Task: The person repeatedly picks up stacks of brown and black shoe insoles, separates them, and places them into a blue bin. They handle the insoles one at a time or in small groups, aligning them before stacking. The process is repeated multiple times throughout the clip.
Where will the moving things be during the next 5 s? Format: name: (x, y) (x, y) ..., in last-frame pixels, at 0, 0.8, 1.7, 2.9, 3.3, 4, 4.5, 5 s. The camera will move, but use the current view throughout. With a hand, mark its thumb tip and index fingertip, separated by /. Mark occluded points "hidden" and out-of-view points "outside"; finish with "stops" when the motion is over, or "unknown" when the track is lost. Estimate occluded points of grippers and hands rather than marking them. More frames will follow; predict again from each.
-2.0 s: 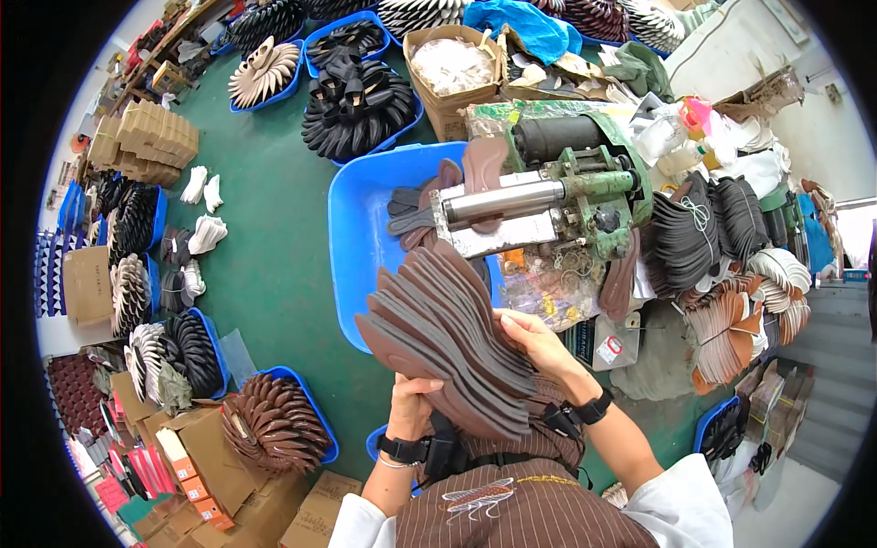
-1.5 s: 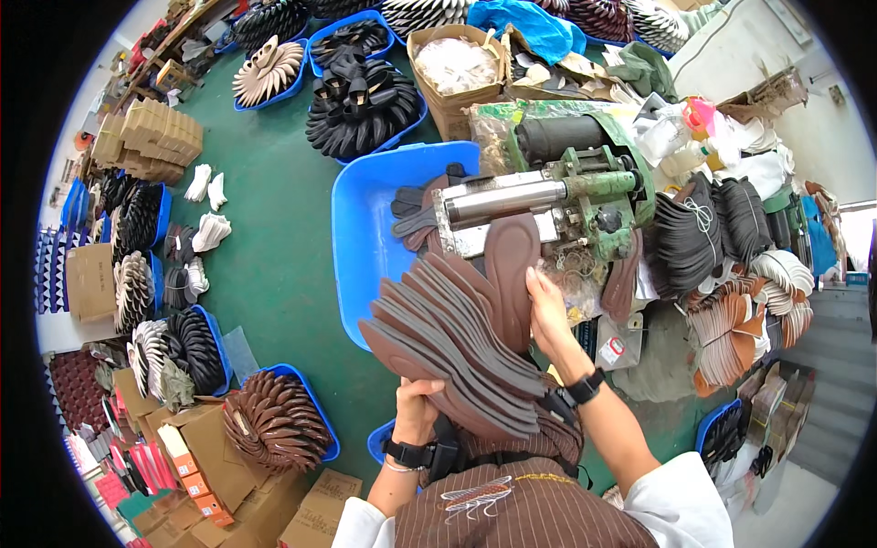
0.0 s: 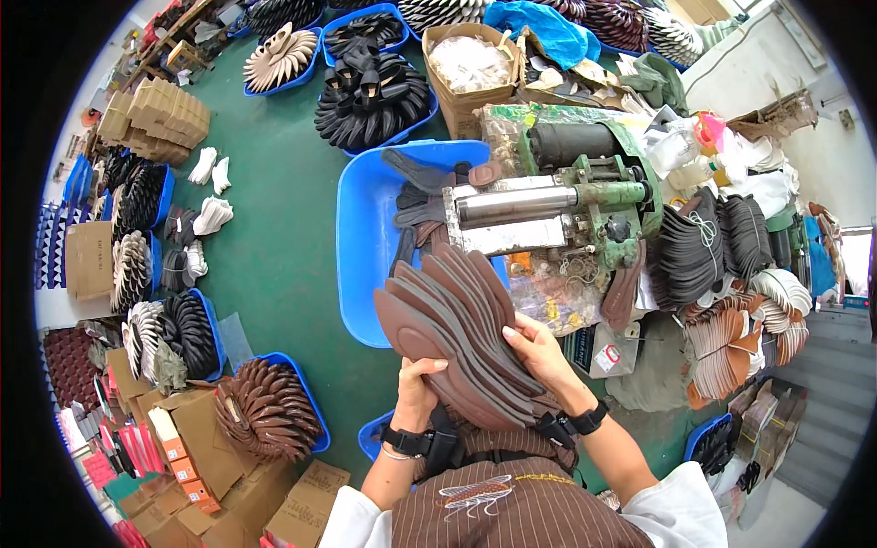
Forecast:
stack of brown insoles: (459, 338) (464, 333) (459, 334) (474, 330) (480, 310) (477, 316) (487, 313) (479, 309)
left hand: (439, 366)/(437, 325) (445, 364)/(443, 321) (447, 366)/(439, 323) (474, 356)/(460, 312) (503, 346)/(467, 308) (483, 341)/(466, 316) (488, 342)/(476, 316) (477, 328)/(467, 308)
right hand: (512, 319)/(501, 313) (517, 304)/(498, 303) (512, 307)/(497, 312) (519, 283)/(508, 279) (509, 314)/(504, 302) (530, 291)/(520, 289) (551, 273)/(531, 271) (536, 269)/(520, 266)

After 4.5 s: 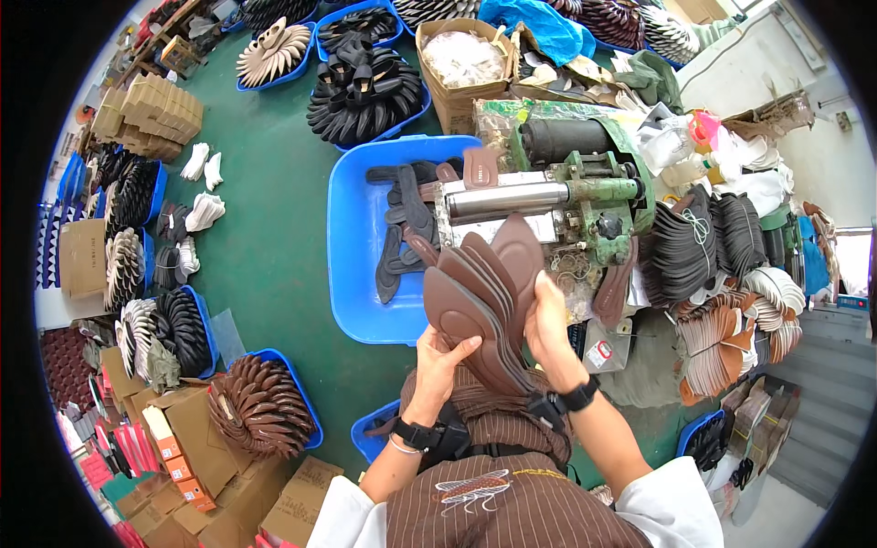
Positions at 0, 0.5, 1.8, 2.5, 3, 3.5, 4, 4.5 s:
stack of brown insoles: (476, 310) (468, 306) (465, 306) (455, 307) hidden hidden hidden hidden
brown insole: hidden hidden (463, 305) (455, 307) (490, 313) (622, 273) (610, 268) (610, 268)
left hand: (477, 339)/(464, 313) (466, 325)/(455, 305) (452, 312)/(448, 293) (431, 308)/(441, 293) (473, 326)/(473, 303) (519, 322)/(516, 299) (597, 327)/(591, 307) (498, 356)/(482, 347)
right hand: (540, 270)/(520, 268) (525, 266)/(509, 263) (507, 288)/(491, 292) (518, 296)/(507, 294) (503, 341)/(493, 333) (614, 274)/(615, 281) (678, 274)/(675, 271) (618, 337)/(601, 321)

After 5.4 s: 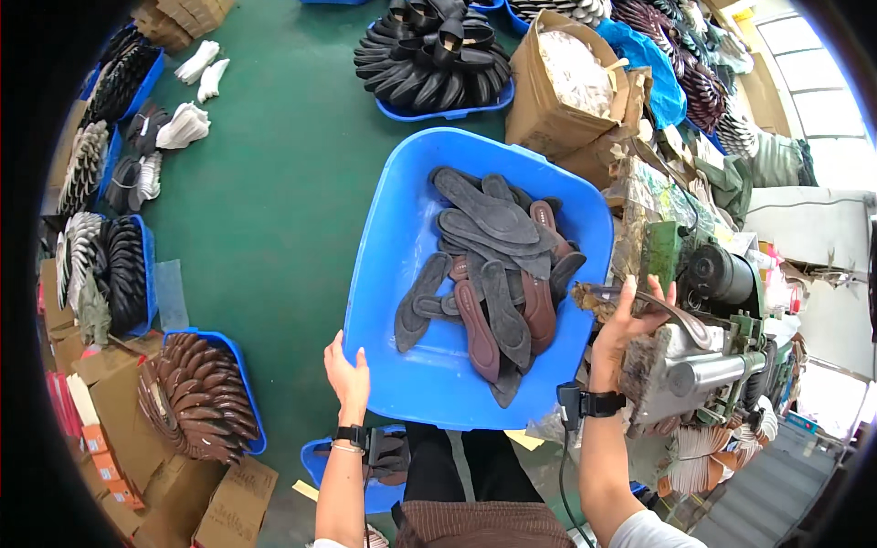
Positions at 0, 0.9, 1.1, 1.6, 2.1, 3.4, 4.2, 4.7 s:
blue plastic bin: (473, 281) (427, 319) (344, 373) (353, 489) (385, 473) hidden hidden hidden
tied bundle of brown and black insoles: (759, 371) (759, 371) (759, 371) (759, 371) (759, 371) (759, 371) (750, 373) (778, 416)
left hand: (358, 351)/(340, 332) (334, 436)/(331, 411) (339, 522)/(328, 507) (432, 547)/(424, 543) (521, 522)/(511, 522) (465, 483)/(453, 460) (670, 450)/(677, 422) (767, 467)/(775, 412)
right hand: (626, 280)/(669, 284) (502, 441)/(500, 431) (501, 444)/(495, 430) (421, 466)/(413, 458) (398, 455)/(393, 448) (724, 428)/(723, 421) (747, 388)/(737, 394) (751, 451)/(758, 420)

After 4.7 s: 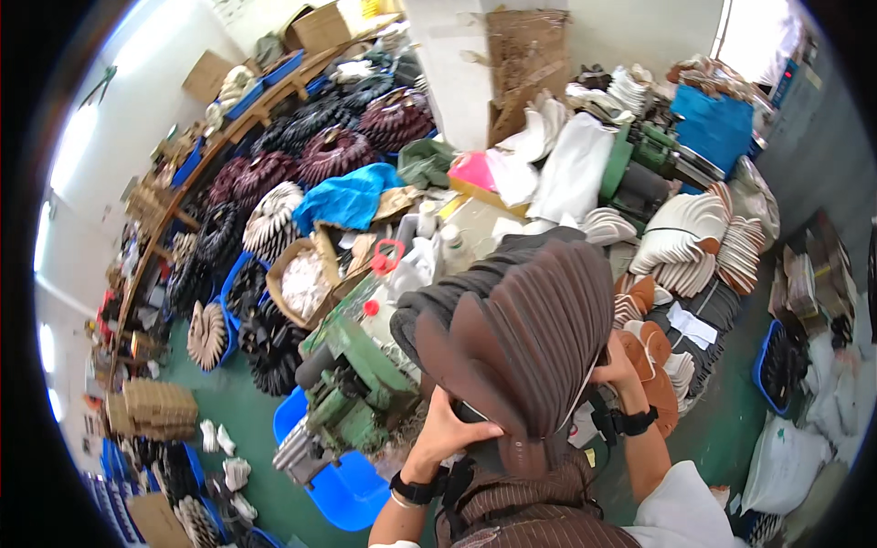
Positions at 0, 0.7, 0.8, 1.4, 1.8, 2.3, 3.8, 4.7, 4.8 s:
tied bundle of brown and black insoles: (507, 336) (508, 402) (513, 400) (548, 411) (497, 357) (490, 355) (476, 359) stops
thick stack of brown insoles: hidden hidden hidden hidden hidden hidden (471, 289) (567, 329) (559, 336)
left hand: (500, 435)/(462, 361) (496, 478)/(485, 453) (500, 469)/(488, 443) (515, 436)/(483, 420) (504, 417)/(479, 387) (481, 358)/(456, 329) (500, 357)/(502, 325) (501, 386)/(489, 344) (476, 393)/(465, 358)
right hand: (586, 371)/(585, 312) (568, 405)/(583, 340) (575, 401)/(588, 340) (593, 386)/(601, 334) (557, 363)/(577, 287) (490, 377)/(512, 297) (484, 349)/(533, 269) (629, 329)/(586, 307) (630, 332)/(580, 315)

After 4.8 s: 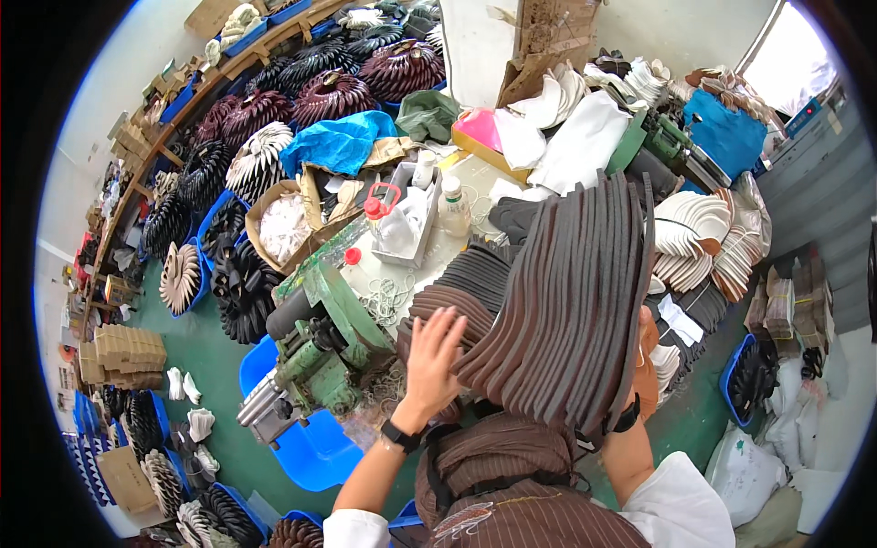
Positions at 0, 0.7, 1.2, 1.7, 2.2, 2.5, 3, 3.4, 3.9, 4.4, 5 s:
thick stack of brown insoles: (565, 308) (299, 451) (268, 466) (262, 473) (250, 480) (248, 474) (247, 477) (257, 474) (262, 465) (262, 462) (248, 474)
small bunch of brown insoles: hidden hidden hidden (280, 459) (289, 433) (307, 454) (292, 455) (292, 451) (231, 388) hidden hidden
small bunch of brown insoles: hidden hidden hidden hidden hidden hidden hidden hidden hidden (261, 453) (304, 440)
left hand: (466, 356)/(459, 317) (347, 481)/(285, 445) (283, 494)/(246, 471) (275, 485)/(253, 471) (255, 489)/(242, 477) (249, 481)/(239, 469) (245, 487)/(243, 472) (257, 486)/(256, 468) (262, 483)/(255, 459) (283, 483)/(262, 459) (249, 477)/(246, 468)
right hand: (637, 317)/(589, 290) (317, 493)/(301, 441) (286, 496)/(291, 461) (320, 480)/(323, 464) (316, 452)/(321, 437) (338, 470)/(341, 454) (322, 462)/(324, 446) (317, 458)/(320, 451) (269, 491)/(273, 461) (280, 480)/(284, 449) (321, 451)/(319, 429)

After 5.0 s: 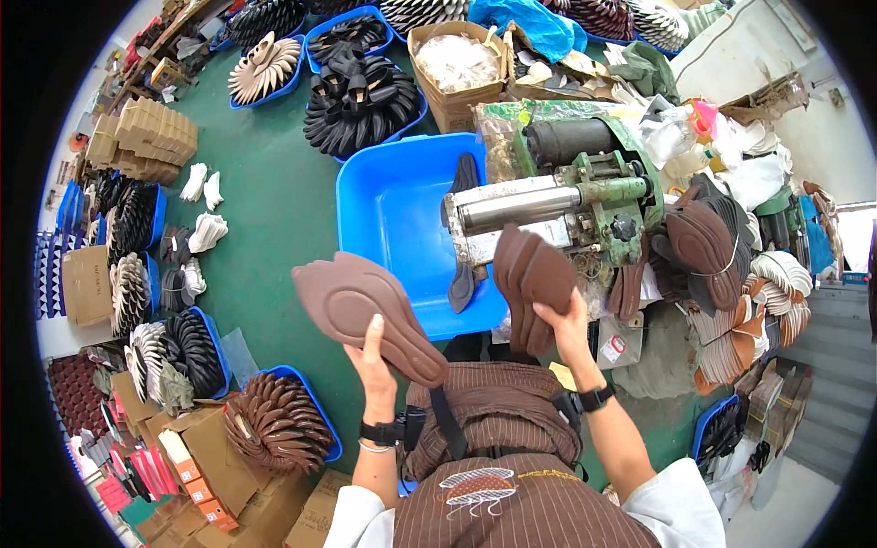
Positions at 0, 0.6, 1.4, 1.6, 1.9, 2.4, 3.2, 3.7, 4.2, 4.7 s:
thick stack of brown insoles: (366, 315) (365, 324) (442, 317) (464, 306) (451, 313) (390, 328) (434, 329) (429, 321) (433, 325) (453, 319)
small bunch of brown insoles: (534, 284) (549, 267) (506, 211) (506, 211) hidden hidden hidden hidden hidden hidden
small bunch of brown insoles: hidden hidden hidden hidden (497, 294) (531, 267) (523, 255) hidden hidden hidden
small bunch of brown insoles: hidden hidden hidden hidden hidden hidden hidden (507, 295) (531, 286) (531, 296)
left hand: (377, 321)/(358, 304) (371, 330)/(357, 310) (446, 330)/(408, 295) (464, 333)/(419, 288) (476, 349)/(461, 308) (379, 341)/(400, 310) (453, 363)/(457, 318) (468, 350)/(455, 309) (441, 348)/(442, 317) (479, 342)/(466, 311)
right hand: (535, 305)/(548, 277) (537, 302)/(551, 278) (486, 325)/(492, 295) (474, 346)/(493, 294) (495, 340)/(511, 294) (535, 289)/(544, 260) (517, 282)/(514, 278) (509, 325)/(531, 284) (530, 297)/(534, 274) (531, 294)/(535, 290)

